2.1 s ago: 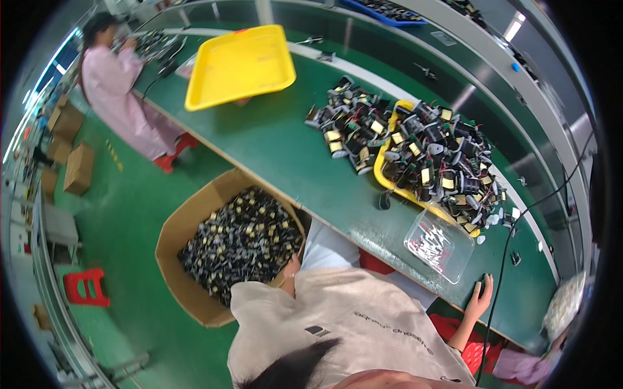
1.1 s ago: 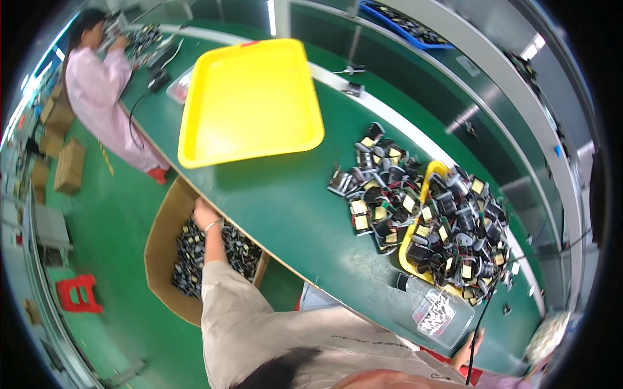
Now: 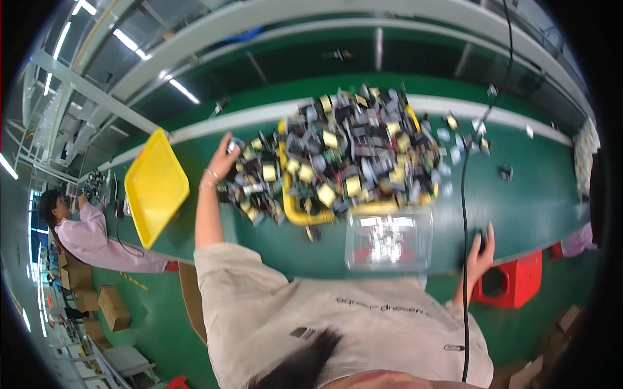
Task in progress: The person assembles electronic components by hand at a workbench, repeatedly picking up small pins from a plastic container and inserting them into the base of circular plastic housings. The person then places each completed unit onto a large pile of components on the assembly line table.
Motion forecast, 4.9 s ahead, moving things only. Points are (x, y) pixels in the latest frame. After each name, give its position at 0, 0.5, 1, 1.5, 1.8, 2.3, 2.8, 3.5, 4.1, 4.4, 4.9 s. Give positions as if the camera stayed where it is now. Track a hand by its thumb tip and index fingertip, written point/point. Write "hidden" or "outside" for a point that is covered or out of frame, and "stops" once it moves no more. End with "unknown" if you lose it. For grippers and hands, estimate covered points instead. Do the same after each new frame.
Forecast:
black housing with grey cap: hidden hidden hidden hidden hidden (370, 146) (352, 148) (358, 179) (375, 164) stops
white pin with red wires: hidden hidden hidden hidden (401, 190) (407, 154) (412, 130) (411, 164) (442, 161) (436, 162) (423, 190)
left hand: (236, 144)/(233, 132) (280, 202)/(279, 191) (295, 247)/(296, 239) (347, 202)/(348, 185) (355, 187)/(354, 156) (380, 157)/(381, 127) (369, 162)/(367, 134) (371, 203)/(376, 173) (389, 177)/(375, 138) (390, 177)/(375, 141) (382, 169)/(370, 141)
right hand: (479, 233)/(489, 222) (435, 242)/(446, 221) (385, 225)/(357, 208) (389, 236)/(373, 210) (405, 193)/(411, 143) (415, 151)/(399, 101) (410, 136)/(427, 94) (396, 178)/(391, 146) (421, 169)/(438, 146) (413, 170)/(424, 147) (404, 189)/(416, 168)

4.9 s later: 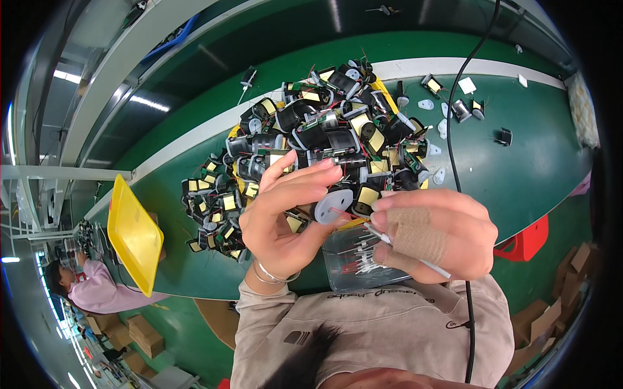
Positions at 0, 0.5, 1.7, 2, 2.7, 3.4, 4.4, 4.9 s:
black housing with grey cap: (331, 206) (330, 209) (321, 205) (317, 215) (302, 212) (231, 84) (263, 100) (263, 100)
white pin with red wires: (401, 248) (395, 256) (352, 199) (342, 212) (364, 202) hidden (257, 100) (257, 100)
black housing with grey cap: hidden hidden hidden hidden hidden hidden (269, 223) (280, 230)
left hand: (346, 206)/(319, 183) (349, 213)/(316, 189) (335, 213)/(315, 203) (326, 219)/(309, 209) (321, 225)/(298, 203) (236, 86)/(239, 77) (244, 212)/(275, 205) (291, 246)/(296, 212)
right hand: (376, 241)/(390, 222) (386, 248)/(379, 232) (357, 207)/(358, 177) (369, 213)/(360, 194) (354, 207)/(347, 181) (451, 135)/(459, 77) (377, 235)/(366, 225) (379, 244)/(368, 231)

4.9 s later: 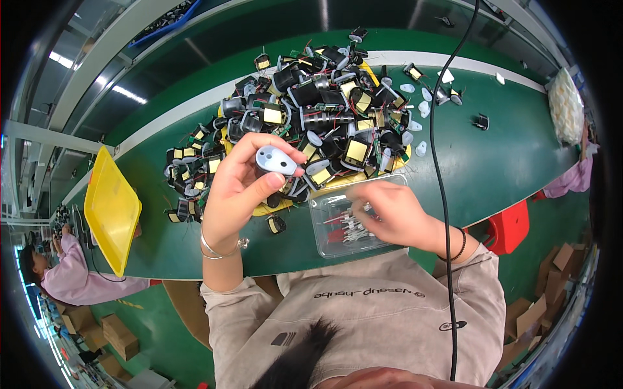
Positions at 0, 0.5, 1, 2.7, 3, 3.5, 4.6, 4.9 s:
black housing with grey cap: (275, 161) (336, 180) (328, 179) (341, 172) (341, 167) (338, 168) stops
white pin with red wires: hidden (379, 122) (376, 126) (417, 173) (412, 190) (403, 202) (402, 217) (404, 218)
left hand: (286, 175)/(292, 146) (352, 209)/(350, 166) (318, 199)/(358, 170) (356, 177)/(342, 149) (349, 169)/(336, 145) (351, 172)/(334, 142) (343, 170)/(331, 146) (343, 170)/(331, 147)
right hand: (367, 206)/(356, 189) (375, 123)/(393, 77) (364, 152)/(390, 165) (383, 185)/(393, 154) (382, 191)/(396, 163) (395, 197)/(388, 170) (395, 206)/(384, 187) (398, 209)/(387, 191)

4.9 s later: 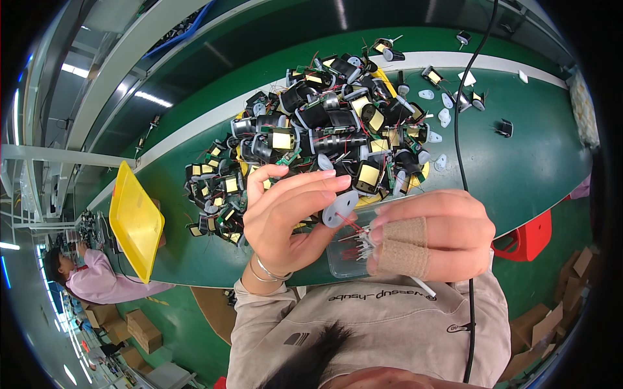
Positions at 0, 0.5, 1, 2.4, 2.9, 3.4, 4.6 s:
black housing with grey cap: (338, 209) (337, 210) (337, 211) (324, 210) (325, 224) (316, 192) hidden
white pin with red wires: (399, 266) (399, 266) (399, 267) (355, 205) (356, 223) (359, 181) hidden
right hand: (398, 252)/(381, 244) (396, 252)/(382, 241) (393, 250)/(385, 244) (360, 210)/(363, 185) (397, 225)/(369, 209) (375, 171)/(371, 161) (465, 210)/(465, 172)

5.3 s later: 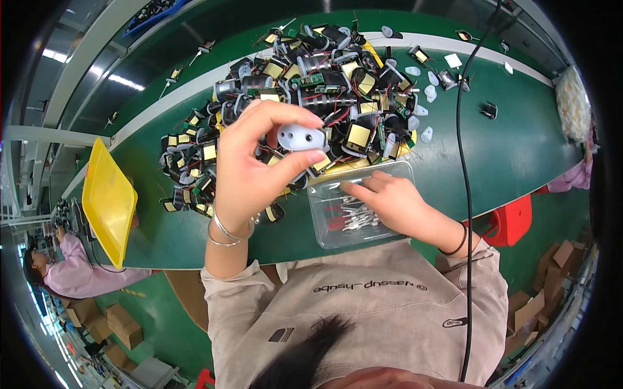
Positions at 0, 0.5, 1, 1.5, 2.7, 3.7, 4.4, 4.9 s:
black housing with grey cap: (300, 138) (343, 187) (348, 177) (347, 158) (340, 159) (340, 160) (342, 163) (341, 166)
white pin with red wires: hidden (411, 124) (416, 113) (429, 165) (407, 192) (406, 187) (401, 204) (402, 205)
left hand: (319, 152)/(309, 123) (350, 217)/(358, 163) (354, 207)/(354, 160) (357, 166)/(347, 130) (341, 155)/(334, 136) (339, 155)/(335, 138) (348, 161)/(336, 141) (350, 168)/(338, 139)
right hand: (375, 198)/(348, 181) (403, 132)/(412, 56) (397, 128)/(397, 102) (384, 179)/(403, 142) (379, 193)/(389, 165) (372, 189)/(385, 160) (389, 189)/(388, 181) (391, 192)/(385, 181)

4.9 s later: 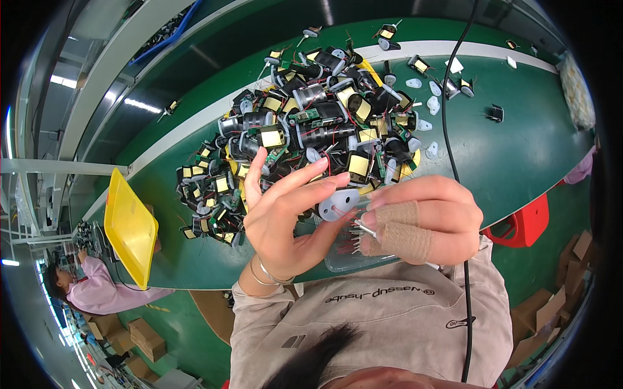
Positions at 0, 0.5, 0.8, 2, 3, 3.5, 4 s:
black housing with grey cap: (337, 204) (332, 200) (331, 200) (332, 210) (331, 209) (320, 219) (319, 207)
white pin with red wires: (391, 243) (388, 235) (385, 239) (369, 236) (347, 219) (348, 212) (353, 196)
left hand: (347, 203)/(330, 181) (342, 195)/(324, 177) (339, 193)/(322, 180) (350, 209)/(320, 185) (344, 201)/(319, 183) (344, 217)/(318, 200) (330, 214)/(312, 199)
right hand: (383, 229)/(372, 224) (385, 226)/(374, 214) (383, 224)/(372, 218) (382, 238)/(377, 236) (371, 231)/(365, 220) (359, 223)/(358, 192) (359, 205)/(362, 173)

